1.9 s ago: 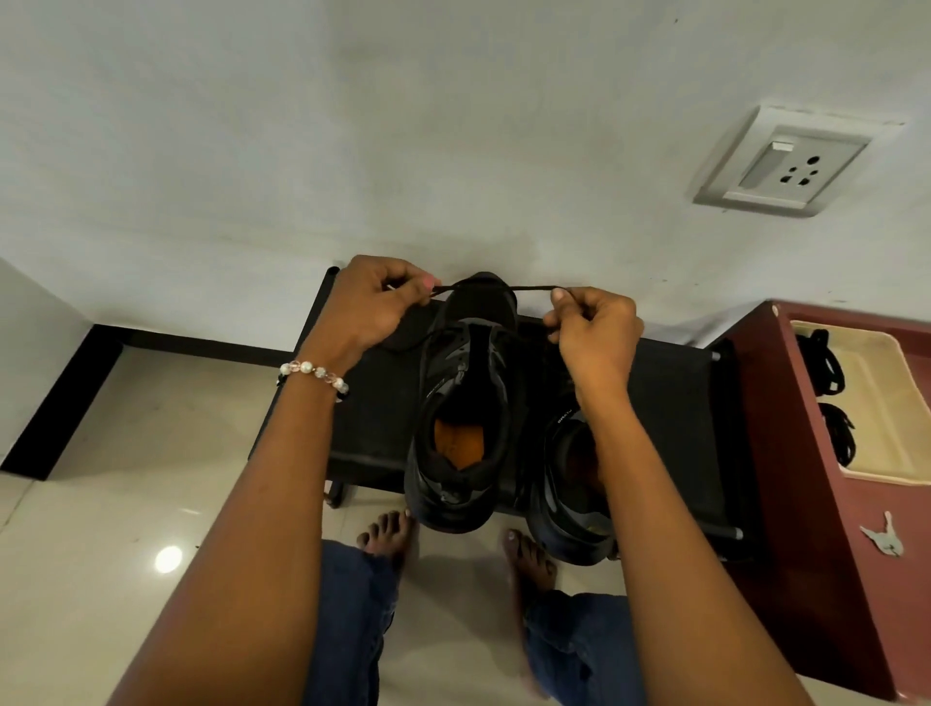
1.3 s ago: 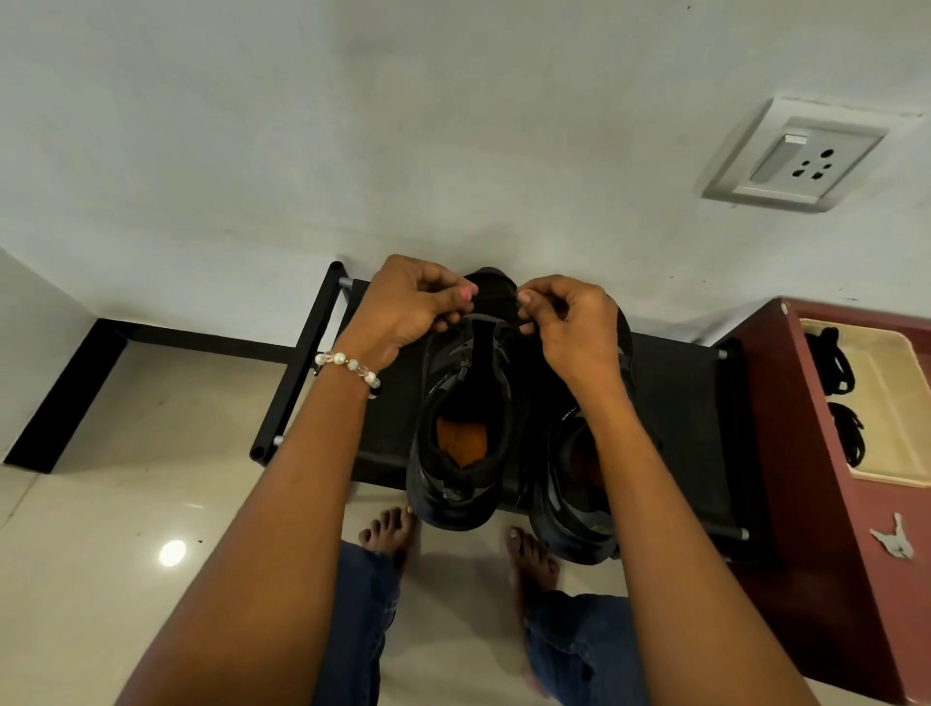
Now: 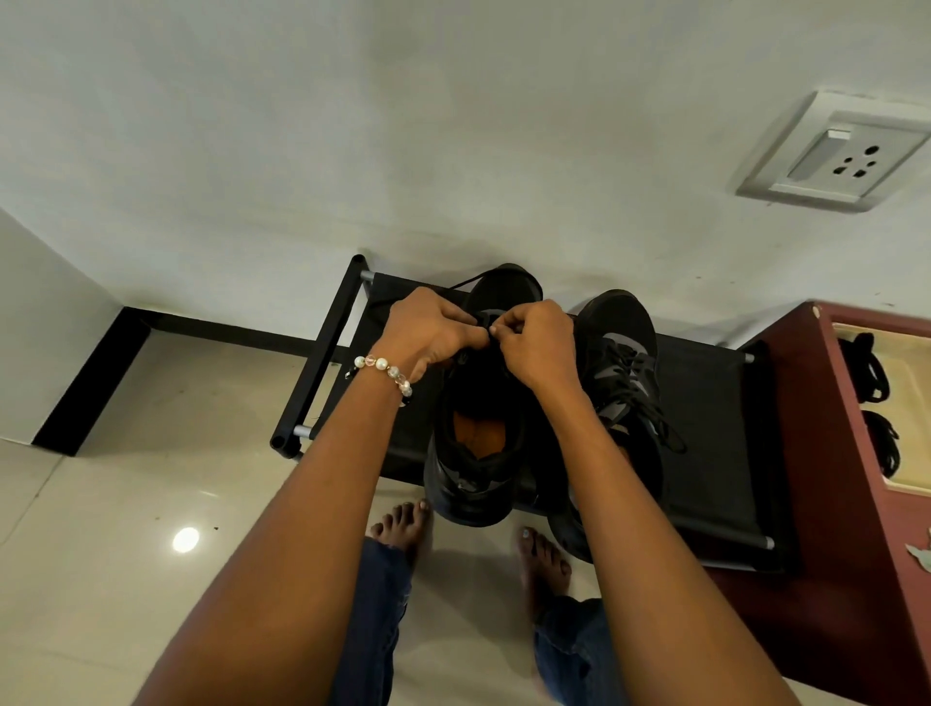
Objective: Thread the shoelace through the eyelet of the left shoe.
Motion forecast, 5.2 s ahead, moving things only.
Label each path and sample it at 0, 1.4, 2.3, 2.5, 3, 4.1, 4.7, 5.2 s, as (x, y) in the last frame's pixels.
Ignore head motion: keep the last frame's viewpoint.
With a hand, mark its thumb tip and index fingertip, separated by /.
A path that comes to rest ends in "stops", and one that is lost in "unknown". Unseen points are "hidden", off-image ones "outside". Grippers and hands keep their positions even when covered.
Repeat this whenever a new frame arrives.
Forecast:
black shoelace: (489, 329) (457, 296) (417, 271) (468, 290) (440, 269) (425, 331) (458, 305) (458, 299)
left hand: (489, 338)/(479, 321) (432, 277)/(442, 279) (364, 213)/(377, 217) (473, 317)/(467, 306) (410, 241)/(422, 245) (423, 295)/(428, 300) (463, 323)/(459, 312) (452, 302)/(448, 314)
right hand: (489, 325)/(485, 332) (498, 390)/(531, 370) (515, 395)/(518, 407) (513, 393)/(517, 402) (516, 395)/(520, 408) (510, 397)/(532, 389) stops

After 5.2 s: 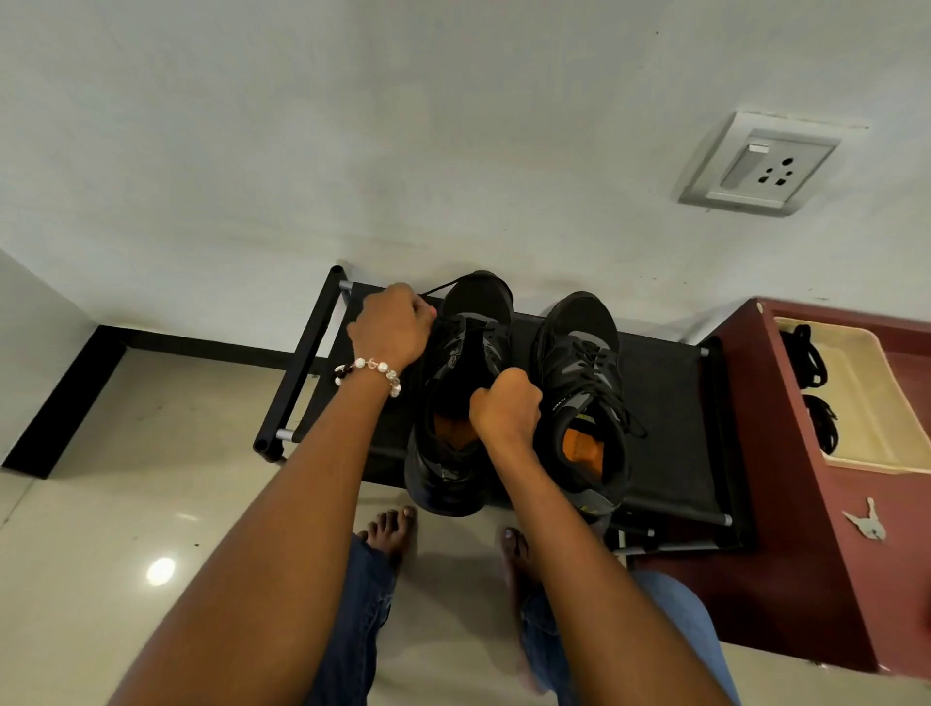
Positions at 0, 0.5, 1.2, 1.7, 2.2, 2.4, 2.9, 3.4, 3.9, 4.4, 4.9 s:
black shoelace: (432, 303) (447, 279) (526, 280) (461, 271) (498, 308) (492, 312) (482, 327) (487, 338) (488, 337) (492, 337) (501, 328)
left hand: (427, 306)/(424, 317) (433, 231)/(453, 225) (400, 283)/(390, 261) (412, 246)/(414, 247) (495, 313)/(501, 289) (481, 306)/(485, 293) (480, 321)/(480, 322) (478, 327)/(471, 334) (480, 332)/(480, 331) (482, 332)/(482, 331) (490, 332)/(485, 325)
right hand: (490, 395)/(507, 386) (426, 322)/(429, 314) (569, 257)/(560, 276) (530, 295)/(518, 296) (508, 302)/(500, 303) (505, 302)/(505, 306) (472, 340)/(494, 330) (497, 351)/(497, 353) (491, 352)/(489, 350) (512, 342)/(498, 339) (519, 320)/(517, 339)

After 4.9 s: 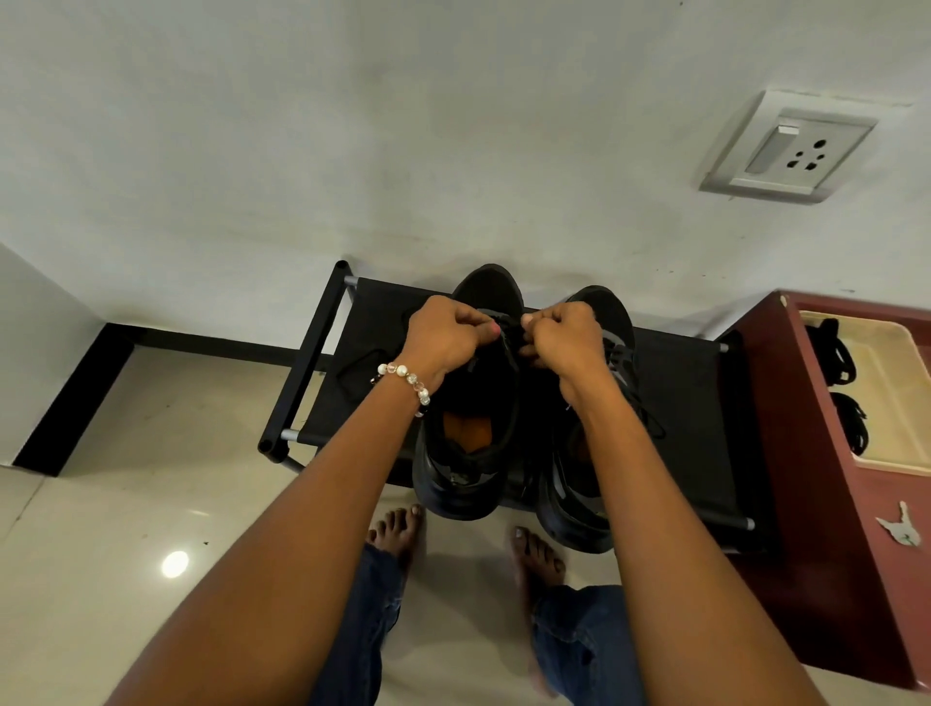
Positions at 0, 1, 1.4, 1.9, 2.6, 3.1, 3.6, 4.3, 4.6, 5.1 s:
black shoelace: (512, 325) (583, 282) (512, 333) (620, 279) (560, 311) (510, 335) (519, 330) (507, 315) (504, 308) (500, 310)
left hand: (500, 329)/(495, 321) (490, 359)/(409, 334) (494, 350)/(411, 322) (490, 353)/(404, 321) (486, 355)/(438, 328) (490, 354)/(441, 326) (492, 352)/(461, 336) (497, 368)/(465, 336) (477, 363)/(461, 332) (480, 319)/(469, 315)
right hand: (530, 316)/(529, 336) (634, 260)/(630, 261) (513, 340)/(512, 327) (664, 260)/(664, 260) (549, 309)/(552, 335) (512, 335)/(516, 338) (524, 334)/(521, 334) (522, 281)/(508, 296) (514, 300)/(514, 281) (505, 289)/(520, 267)

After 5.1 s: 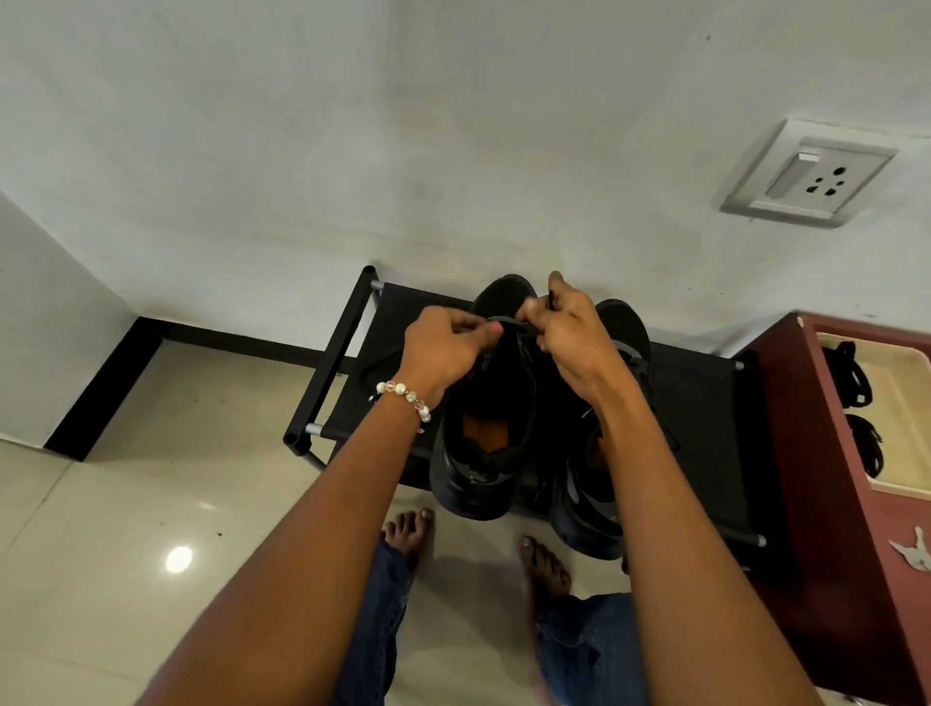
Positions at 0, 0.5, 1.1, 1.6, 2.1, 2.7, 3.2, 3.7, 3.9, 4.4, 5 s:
black shoelace: (521, 317) (526, 315) (500, 337) (492, 340) (490, 334) (476, 334) (433, 316) (438, 281) (408, 285) (461, 325) (449, 312)
left hand: (502, 325)/(491, 321) (526, 302)/(528, 299) (512, 361)/(487, 338) (490, 351)/(482, 332) (485, 332)/(485, 324) (464, 319)/(472, 333) (421, 265)/(431, 267) (406, 242)/(420, 250) (369, 226)/(384, 238) (473, 300)/(474, 324) (477, 326)/(440, 299)
right hand: (527, 297)/(541, 277) (521, 329)/(546, 258) (509, 332)/(509, 337) (499, 336)/(494, 343) (490, 339)/(487, 343) (494, 345)/(510, 328) (516, 396)/(534, 400) (518, 395)/(531, 402) (518, 398)/(533, 396) (515, 396)/(529, 396) (510, 376)/(522, 392)

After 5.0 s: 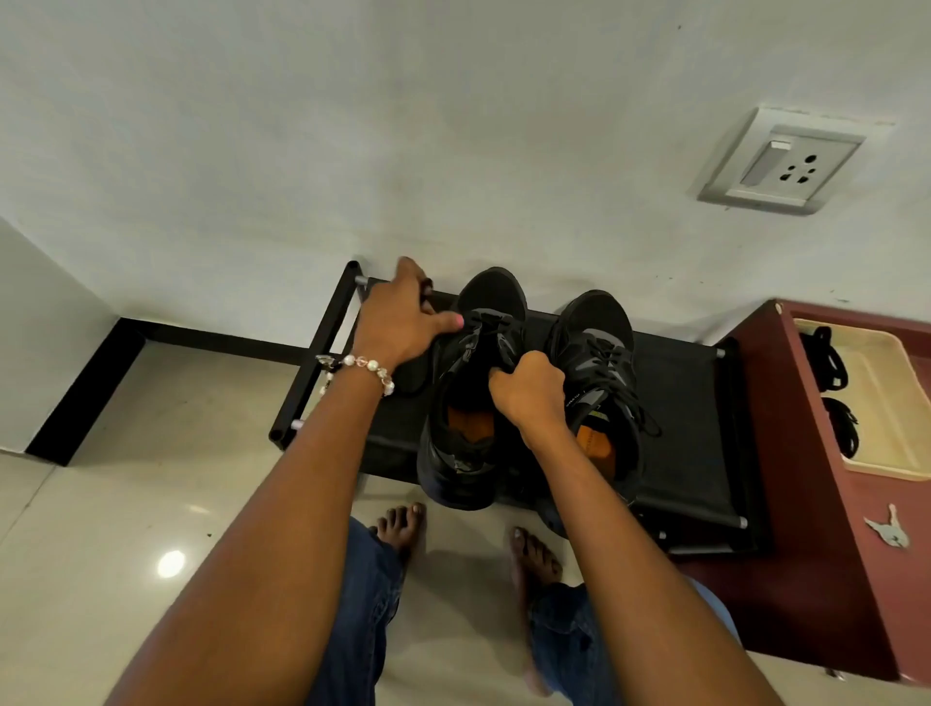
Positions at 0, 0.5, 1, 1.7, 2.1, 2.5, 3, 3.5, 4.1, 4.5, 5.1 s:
black shoelace: (433, 306) (432, 299) (431, 336) (445, 324) (455, 283) (446, 277) (543, 291) (492, 279) (506, 306) (499, 338) (502, 341)
left hand: (462, 318)/(424, 292) (452, 312)/(434, 297) (425, 322)/(397, 340) (439, 306)/(435, 331) (447, 234)/(467, 239) (402, 236)/(419, 228) (411, 289)/(401, 271) (446, 260)/(450, 260) (507, 310)/(510, 291) (490, 332)/(491, 332) (493, 333)/(492, 331)
right hand: (495, 368)/(507, 383) (510, 377)/(514, 387) (506, 376)/(508, 384) (505, 375)/(507, 377) (487, 315)/(485, 303) (480, 315)/(473, 321) (576, 272)/(557, 295) (545, 295)/(533, 304) (510, 290)/(517, 311) (492, 370)/(508, 353) (504, 366)/(508, 346)

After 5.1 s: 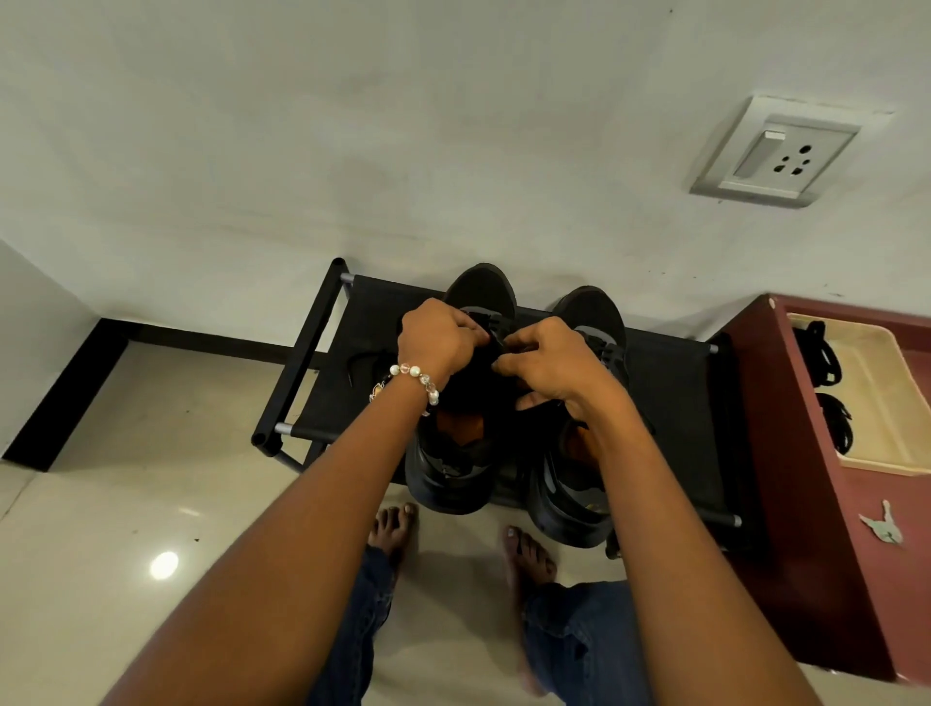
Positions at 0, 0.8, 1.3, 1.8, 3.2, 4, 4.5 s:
black shoelace: (492, 339) (546, 317) (503, 335) (642, 313) (505, 337) (497, 318) (466, 338)
left hand: (483, 331)/(481, 329) (490, 363)/(458, 309) (486, 393)/(430, 349) (485, 383)/(451, 336) (475, 368)/(452, 331) (484, 366)/(457, 341) (462, 350)/(456, 329)
right hand: (493, 365)/(497, 344) (593, 307)/(579, 307) (509, 347)/(511, 340) (671, 284)/(670, 287) (525, 325)/(511, 341) (524, 305)/(506, 291) (476, 334)/(478, 332)

